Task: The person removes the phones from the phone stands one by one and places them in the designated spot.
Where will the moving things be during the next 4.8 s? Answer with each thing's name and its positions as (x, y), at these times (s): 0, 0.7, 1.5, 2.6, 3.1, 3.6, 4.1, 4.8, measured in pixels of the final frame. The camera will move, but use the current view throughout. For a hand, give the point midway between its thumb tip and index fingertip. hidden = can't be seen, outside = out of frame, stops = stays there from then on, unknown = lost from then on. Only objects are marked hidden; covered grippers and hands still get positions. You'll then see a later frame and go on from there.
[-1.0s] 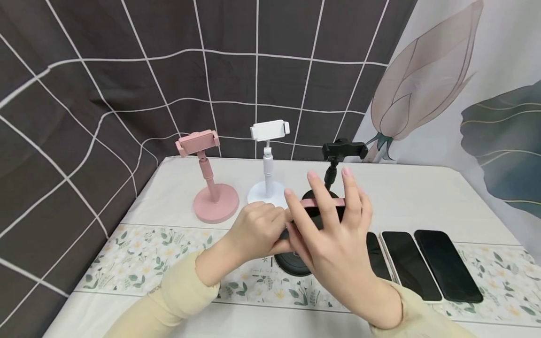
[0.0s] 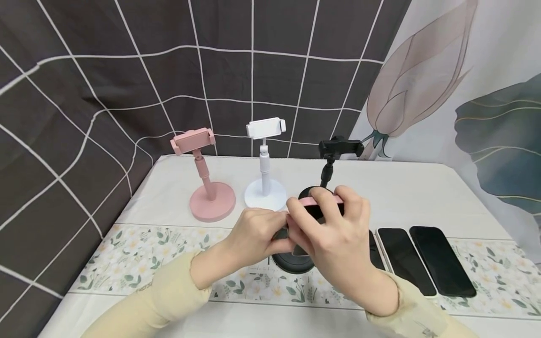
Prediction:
pink-cased smartphone: (320, 223) (319, 224) (317, 223) (321, 226) (318, 228) (317, 229) (317, 234) (320, 243)
black phone stand with wide clamp: (295, 252) (294, 251) (292, 251) (293, 247) (293, 245) (293, 242) (295, 241) (299, 241)
left hand: (298, 233) (290, 232) (296, 239) (288, 239) (289, 239) (290, 241) (289, 243) (294, 241)
right hand: (294, 207) (295, 211) (294, 208) (296, 211) (303, 215) (305, 219) (306, 227) (317, 236)

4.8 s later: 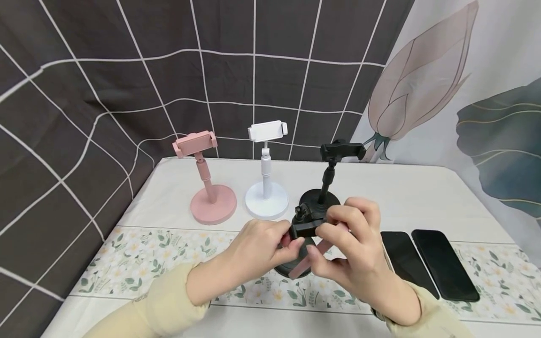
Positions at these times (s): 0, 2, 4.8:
pink-cased smartphone: (323, 246) (422, 215) hidden
left hand: (296, 244) (328, 226) (328, 227)
right hand: (319, 239) (445, 183) unknown

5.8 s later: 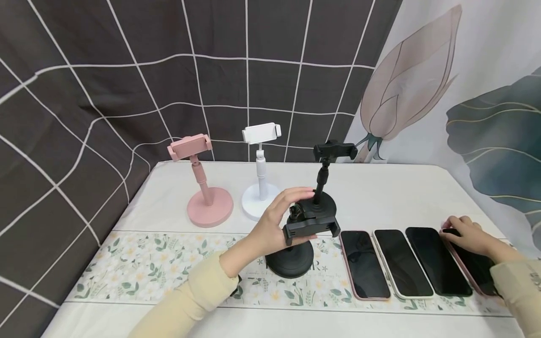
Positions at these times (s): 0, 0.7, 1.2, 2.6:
black phone stand with wide clamp: (298, 241) (298, 240) (344, 225) (388, 191)
left hand: (317, 217) (298, 226) (347, 204) (396, 175)
right hand: (449, 232) (402, 216) unknown

